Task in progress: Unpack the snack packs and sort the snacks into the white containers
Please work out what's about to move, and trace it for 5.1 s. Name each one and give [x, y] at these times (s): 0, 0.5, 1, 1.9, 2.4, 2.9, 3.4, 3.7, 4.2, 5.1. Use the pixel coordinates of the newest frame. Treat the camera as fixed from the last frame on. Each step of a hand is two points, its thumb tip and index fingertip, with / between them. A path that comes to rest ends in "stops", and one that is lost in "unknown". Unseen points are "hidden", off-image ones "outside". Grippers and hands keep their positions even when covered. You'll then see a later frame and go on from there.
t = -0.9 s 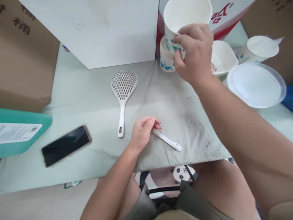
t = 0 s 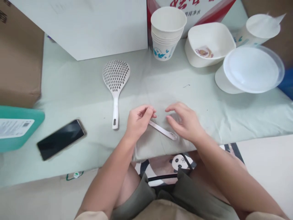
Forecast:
white utility knife: [162, 130] [169, 116] [169, 112] stops
white slotted strainer spoon: [116, 86] [116, 86] [117, 87] [48, 69] [55, 54] [60, 44] [69, 85] [103, 88] [116, 89] [116, 89]
clear plastic snack pack wrap: hidden hidden [55, 40] [55, 40] [55, 40] [62, 62] [70, 88] [67, 86] [67, 86] [79, 92]
yellow wrapped candy: hidden hidden hidden hidden hidden hidden hidden [61, 83] [61, 83] [75, 90]
bunch of red, pink and purple candies: hidden hidden hidden hidden hidden hidden hidden [67, 89] [67, 89] [79, 96]
left hand: [154, 107]/[156, 114] [134, 105]/[139, 103] [115, 114]/[114, 104] [54, 112]/[63, 103] [44, 110]/[63, 101] [50, 112]/[64, 102] [28, 121]/[41, 115] [42, 116]/[56, 118] [92, 103]/[95, 104] [61, 110]/[60, 111]
right hand: [168, 118]/[165, 115] [168, 117]/[167, 114] [151, 112]/[151, 107] [61, 114]/[65, 115] unknown

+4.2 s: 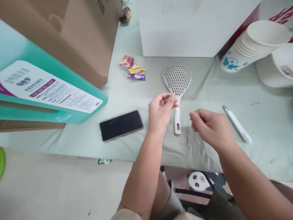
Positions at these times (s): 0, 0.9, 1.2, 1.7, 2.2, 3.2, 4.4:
white utility knife: [237, 124] [237, 124] [237, 124] hidden hidden [249, 121] [239, 134]
clear plastic snack pack wrap: [137, 73] [141, 81] [187, 100] [250, 117] [257, 116] [226, 114] [222, 109]
yellow wrapped candy: [136, 70] [140, 79] [189, 98] [261, 115] [266, 117] hidden hidden
bunch of red, pink and purple candies: [137, 76] [141, 85] [186, 104] [257, 119] [265, 110] [230, 112] [227, 109]
left hand: [173, 94]/[173, 96] [141, 94]/[142, 95] [168, 93]/[168, 97] [265, 118]/[236, 109] [259, 114]/[243, 104] [228, 104]/[225, 101] [222, 95]/[223, 97]
right hand: [188, 113]/[193, 126] [142, 88]/[140, 76] [185, 108]/[187, 92] [241, 123]/[249, 113] [254, 125]/[256, 119] [248, 124]/[237, 120] [229, 131]/[222, 137]

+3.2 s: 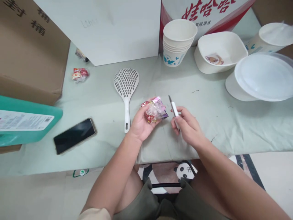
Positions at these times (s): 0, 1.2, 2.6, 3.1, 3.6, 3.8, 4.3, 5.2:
white utility knife: [175, 113] [164, 128] [190, 111] stops
clear plastic snack pack wrap: [155, 111] [154, 107] [165, 113] [165, 114] [170, 124] [169, 118] [157, 110] [169, 117]
bunch of red, pink and purple candies: [155, 109] [154, 107] [165, 112] [165, 113] [170, 123] [168, 119] [156, 109] [168, 113]
left hand: [151, 103]/[155, 99] [146, 95]/[153, 96] [167, 115]/[165, 99] [167, 112]/[164, 98] [175, 128]/[174, 116] [169, 110]/[171, 109] [151, 97]/[155, 99] [162, 105]/[170, 104]
right hand: [174, 116]/[170, 114] [158, 126]/[160, 132] [173, 117]/[170, 118] [173, 117]/[171, 118] [189, 106]/[190, 107] [189, 109]/[189, 108] [169, 131]/[167, 135] [174, 119]/[174, 123]

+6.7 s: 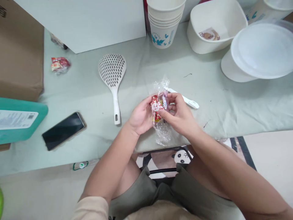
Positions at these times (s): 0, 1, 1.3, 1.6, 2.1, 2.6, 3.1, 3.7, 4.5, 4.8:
clear plastic snack pack wrap: [161, 112] [160, 116] [160, 116] [159, 112] [159, 113] [160, 111] [159, 112] [159, 116] [158, 120] [157, 121]
yellow wrapped candy: hidden [152, 111] [151, 115] [151, 115] [148, 118] [151, 115] [145, 116] stops
bunch of red, pink and purple candies: [160, 105] [162, 107] stops
left hand: [154, 95]/[165, 94] [156, 112]/[150, 95] [141, 109]/[141, 99] [136, 110]/[136, 102] [147, 124]/[154, 116] [144, 125]/[150, 127] [144, 130]/[148, 131] [138, 115]/[139, 106] [132, 109]/[138, 96] [133, 104]/[132, 88]
right hand: [157, 111]/[164, 98] [164, 111]/[161, 102] [170, 109]/[163, 106] [177, 109]/[171, 105] [171, 119]/[162, 111] [175, 124]/[168, 122] [175, 127]/[170, 124] [183, 113]/[178, 108] [171, 103]/[169, 97] [172, 104]/[170, 95]

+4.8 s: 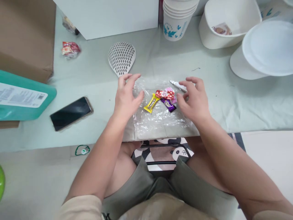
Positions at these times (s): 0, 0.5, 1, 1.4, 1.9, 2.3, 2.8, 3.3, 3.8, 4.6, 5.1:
white paper bowl with blue print: [181, 2] [181, 2] [181, 2] outside outside outside [154, 48] stops
clear plastic snack pack wrap: [161, 112] [157, 107] stops
yellow wrapped candy: [152, 103] [152, 103] [152, 103] [152, 103] [152, 103] [152, 103] [152, 103] [154, 98] stops
bunch of red, pink and purple candies: [167, 98] [166, 96] [166, 99] [166, 99] [166, 99] [166, 99] [166, 99] [165, 99] [166, 94] [168, 96] [183, 88]
left hand: [140, 92]/[141, 76] [150, 91]/[151, 86] [157, 74]/[161, 71] [156, 77]/[160, 74] [155, 79]/[159, 77] [153, 78]/[157, 75] [146, 78]/[151, 75] [159, 100]/[158, 91] [153, 100]/[158, 90] [153, 100]/[156, 96] [153, 99]/[155, 97]
right hand: [178, 95]/[176, 86] [172, 99]/[168, 95] [174, 28]/[173, 28] [179, 5]/[176, 9] [178, 8]/[178, 13] outside [160, 62]/[158, 53] [164, 101]/[162, 90] [169, 96]/[165, 92] [173, 96]/[163, 91] [180, 87]/[177, 79]

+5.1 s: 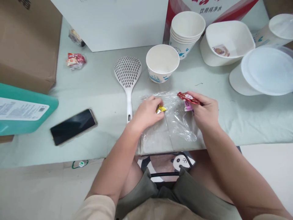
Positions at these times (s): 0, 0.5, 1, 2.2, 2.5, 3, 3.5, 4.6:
clear plastic snack pack wrap: [168, 120] [168, 120] [168, 120] [168, 120] [168, 120] [168, 120] [168, 121] [165, 111]
yellow wrapped candy: [161, 109] [161, 110] [162, 110] [149, 92] [163, 71] [166, 66] stops
bunch of red, pink and purple candies: [188, 101] [198, 94] [159, 68] stops
left hand: [160, 112]/[162, 110] [159, 112]/[163, 110] [160, 113]/[162, 110] [155, 92]/[144, 83] [168, 71]/[162, 60] [154, 89]/[156, 94] [160, 109]/[165, 102] [154, 102]/[153, 99]
right hand: [186, 101]/[184, 94] [196, 94]/[197, 86] [171, 58]/[157, 50] [168, 119]/[163, 110] [168, 119]/[163, 111] [168, 119]/[163, 112] [179, 124]/[170, 121] [179, 109]/[177, 101]

